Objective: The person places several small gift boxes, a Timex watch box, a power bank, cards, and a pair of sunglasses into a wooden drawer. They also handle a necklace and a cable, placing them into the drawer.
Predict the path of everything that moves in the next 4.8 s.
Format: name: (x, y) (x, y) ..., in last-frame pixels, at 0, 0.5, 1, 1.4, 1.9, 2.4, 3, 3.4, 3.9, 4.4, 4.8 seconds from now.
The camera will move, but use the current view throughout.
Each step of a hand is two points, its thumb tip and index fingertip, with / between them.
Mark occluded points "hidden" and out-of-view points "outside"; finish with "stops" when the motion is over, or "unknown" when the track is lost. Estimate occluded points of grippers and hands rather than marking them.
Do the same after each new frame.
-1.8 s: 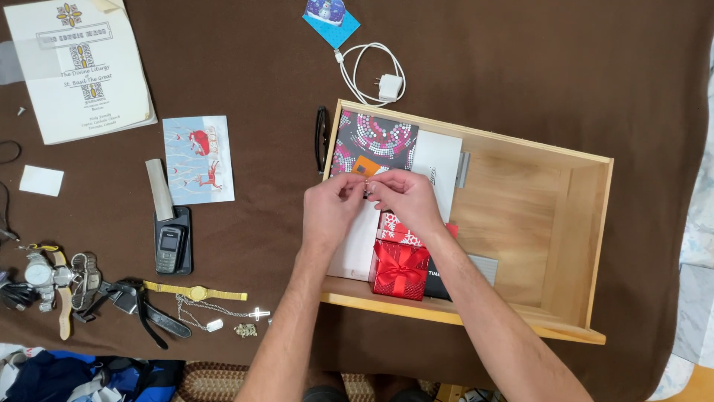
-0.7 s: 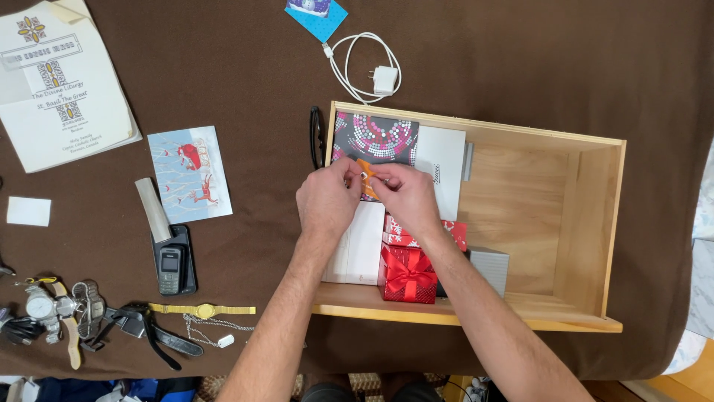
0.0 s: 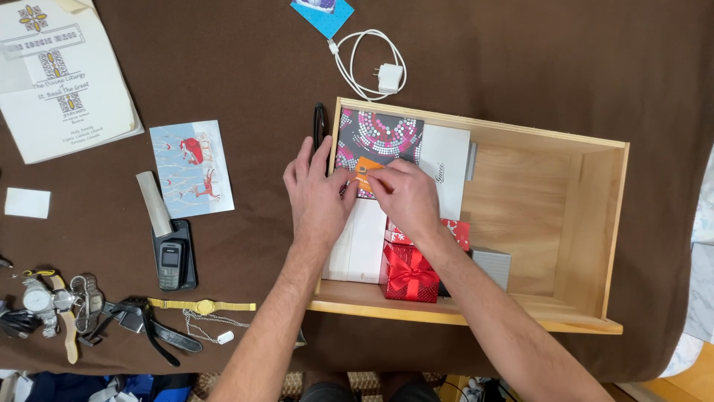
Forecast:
orange SIM carrier card: (369, 174) (369, 174) (372, 175) (372, 176) (368, 173) (368, 172) (369, 171) (372, 178) (391, 216) (453, 237) (478, 165)
left hand: (352, 184)/(351, 176) (356, 185)/(352, 180) (359, 184)/(359, 179) (358, 185)/(362, 175) (356, 186)/(360, 172) (359, 183)/(362, 176) (359, 183)/(361, 177) (356, 187)/(353, 182) (381, 226)/(381, 223) (428, 244)/(427, 229) (401, 278)/(410, 267)
right hand: (371, 178)/(368, 175) (367, 179)/(364, 175) (371, 179)/(366, 171) (372, 179)/(368, 171) (366, 186)/(369, 182) (369, 188)/(368, 183) (370, 188)/(369, 183) (368, 196)/(370, 183) (396, 228)/(399, 232) (469, 241)/(465, 230) (488, 172)/(487, 170)

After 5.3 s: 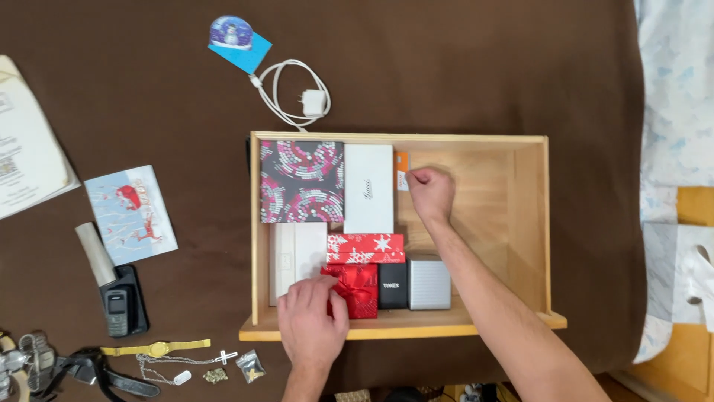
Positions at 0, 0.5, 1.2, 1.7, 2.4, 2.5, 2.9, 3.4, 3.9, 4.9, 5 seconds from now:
blue gift card sleeve: (245, 51) (245, 51) (244, 51) (249, 142) (344, 252) (350, 259) (360, 278) (349, 268) (349, 275) (348, 291) (344, 288)
snow globe gift card: (231, 32) (231, 32) (236, 48) (273, 90) stops
left hand: (332, 294)/(336, 281) (330, 296)/(334, 283) (335, 305)/(337, 290) (288, 267)/(300, 261) (322, 275)/(324, 248) (327, 276)/(332, 259) (330, 284)/(335, 256) (343, 284)/(346, 271) (338, 286)/(344, 279) (345, 294)/(337, 264) (345, 295)/(338, 260)
right hand: (410, 174)/(408, 181) (290, 107)/(295, 115) (245, 72)/(239, 48) (276, 157)/(274, 160) (353, 263)/(377, 221) (356, 267)/(376, 235) (369, 278)/(364, 284) (362, 276)/(372, 227) (366, 277)/(372, 274) (358, 285)/(354, 278) (360, 282)/(355, 278)

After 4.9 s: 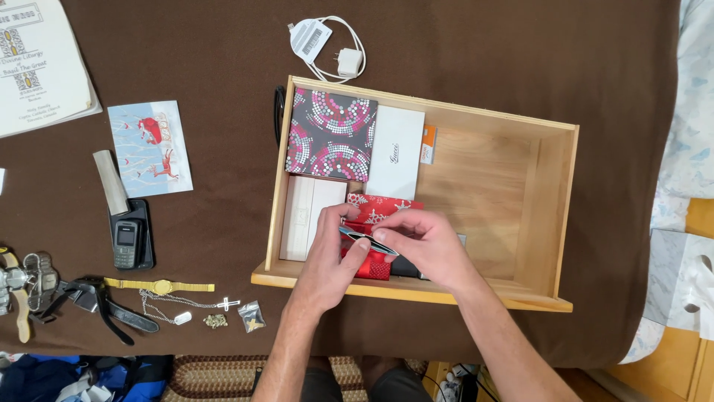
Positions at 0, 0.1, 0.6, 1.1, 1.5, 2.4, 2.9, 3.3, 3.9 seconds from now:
blue gift card sleeve: (367, 240) (364, 236) (365, 232) (368, 215) (362, 213) (345, 209) (365, 184) (381, 185) (366, 191)
blue Old Navy gift card: hidden hidden hidden hidden hidden (308, 217) (301, 196) (305, 199) (298, 206)
left hand: (366, 241)/(358, 213) (366, 242)/(359, 210) (367, 234)/(364, 216) (352, 216)/(359, 226) (347, 215)/(359, 218) (309, 223)/(311, 215) (275, 210)/(277, 209) (284, 225)/(278, 216) (276, 223)/(273, 215)
right hand: (378, 236)/(374, 229) (381, 232)/(377, 227) (385, 226)/(381, 220) (388, 216)/(389, 194) (384, 210)/(379, 201) (372, 193)/(371, 201) (391, 181)/(387, 183) (390, 194)/(391, 185) (383, 190)/(385, 190)

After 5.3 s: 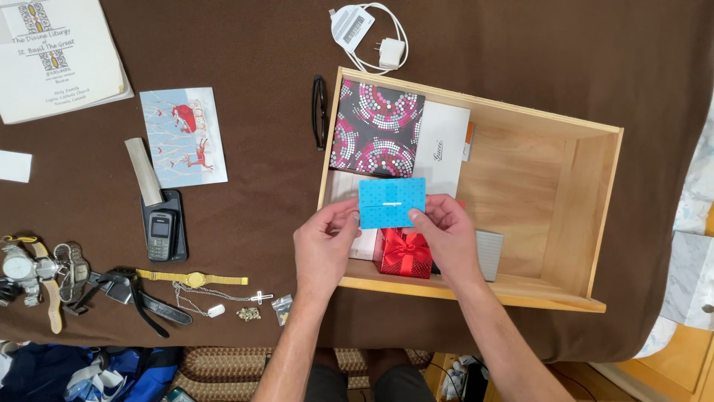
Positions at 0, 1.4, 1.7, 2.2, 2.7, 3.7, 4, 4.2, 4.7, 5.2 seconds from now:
blue gift card sleeve: (392, 203) (297, 186) (274, 159) (296, 169) (337, 195) (373, 221) (363, 222) (379, 235) (396, 259) (388, 241)
snow globe gift card: (351, 27) outside (329, 42) (338, 122) (383, 158) (411, 248) (402, 220) (404, 230) (394, 233) (422, 217)
left hand: (355, 219)/(356, 201) (296, 197)/(303, 194) (278, 169)/(282, 161) (303, 186)/(297, 179) (343, 211)/(336, 202) (379, 250)/(390, 257) (379, 242)/(391, 250) (403, 259)/(405, 264) (402, 263)/(405, 266) (386, 264)/(364, 207)
right hand: (411, 214)/(416, 205) outside/(361, 13) (353, 57)/(356, 52) (360, 142)/(364, 123) (404, 180)/(407, 155) (419, 225)/(422, 227) (433, 214)/(421, 212) (420, 219)/(414, 209) (422, 218)/(406, 218) (457, 206)/(439, 206)

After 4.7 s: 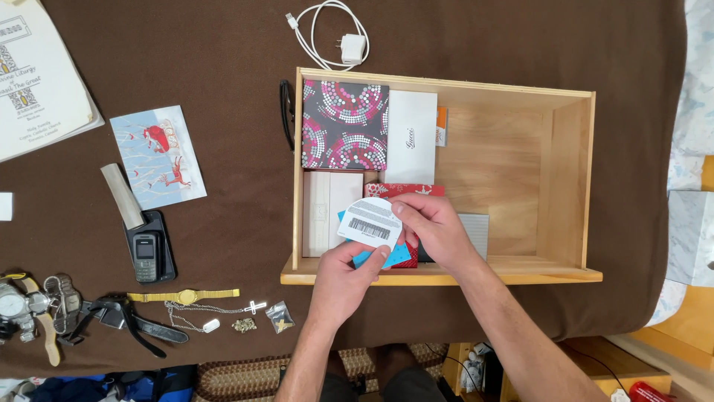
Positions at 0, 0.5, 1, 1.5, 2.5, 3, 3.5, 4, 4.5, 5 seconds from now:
blue gift card sleeve: (377, 251) (364, 233) (370, 237) (372, 237) (368, 236) (361, 236) (360, 238) (360, 231) (365, 233) (353, 225)
snow globe gift card: (370, 224) (397, 205) (401, 191) (402, 193) (394, 194) (387, 196) (389, 216) (396, 213) (377, 211) (356, 206)
left hand: (384, 254)/(387, 256) (364, 256)/(337, 202) (367, 256)/(373, 230) (367, 255)/(375, 230) (361, 254)/(368, 230) (354, 256)/(363, 230) (387, 254)/(341, 208) (377, 245)/(352, 205) (376, 244)/(355, 210) (375, 238)/(343, 206)
right hand: (398, 206)/(383, 208) (431, 190)/(414, 192) (421, 185)/(418, 162) (419, 188)/(417, 163) (414, 192)/(411, 170) (405, 195)/(405, 173) (411, 215)/(412, 197) (417, 219)/(428, 205) (397, 219)/(403, 204) (377, 222)/(362, 214)

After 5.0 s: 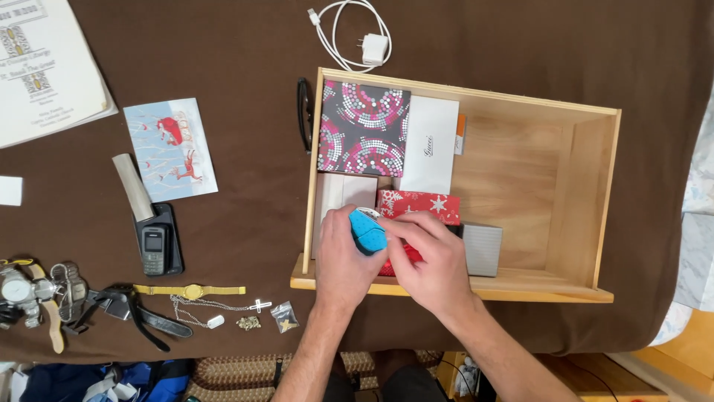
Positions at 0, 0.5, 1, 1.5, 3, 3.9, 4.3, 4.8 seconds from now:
blue gift card sleeve: (367, 231) (288, 219) (191, 162) (175, 144) (489, 206) (449, 154) (438, 147) (451, 146)
Santa sleigh Christmas card: (171, 150) (171, 150) (171, 150) (167, 140) (492, 197) (447, 147) (438, 142) (447, 143)
left hand: (387, 244)/(357, 210) (312, 233)/(264, 185) (167, 185)/(156, 168) (99, 181)/(103, 176) (394, 245)/(398, 240) (400, 244)/(399, 259) (399, 246)/(397, 259) (405, 235)/(408, 233)
right hand: (394, 230)/(379, 222) (305, 216)/(290, 198) (205, 170)/(209, 166) (183, 151)/(210, 152) (501, 216)/(501, 200) (451, 162)/(458, 150) (442, 155)/(446, 146) (458, 153)/(465, 143)

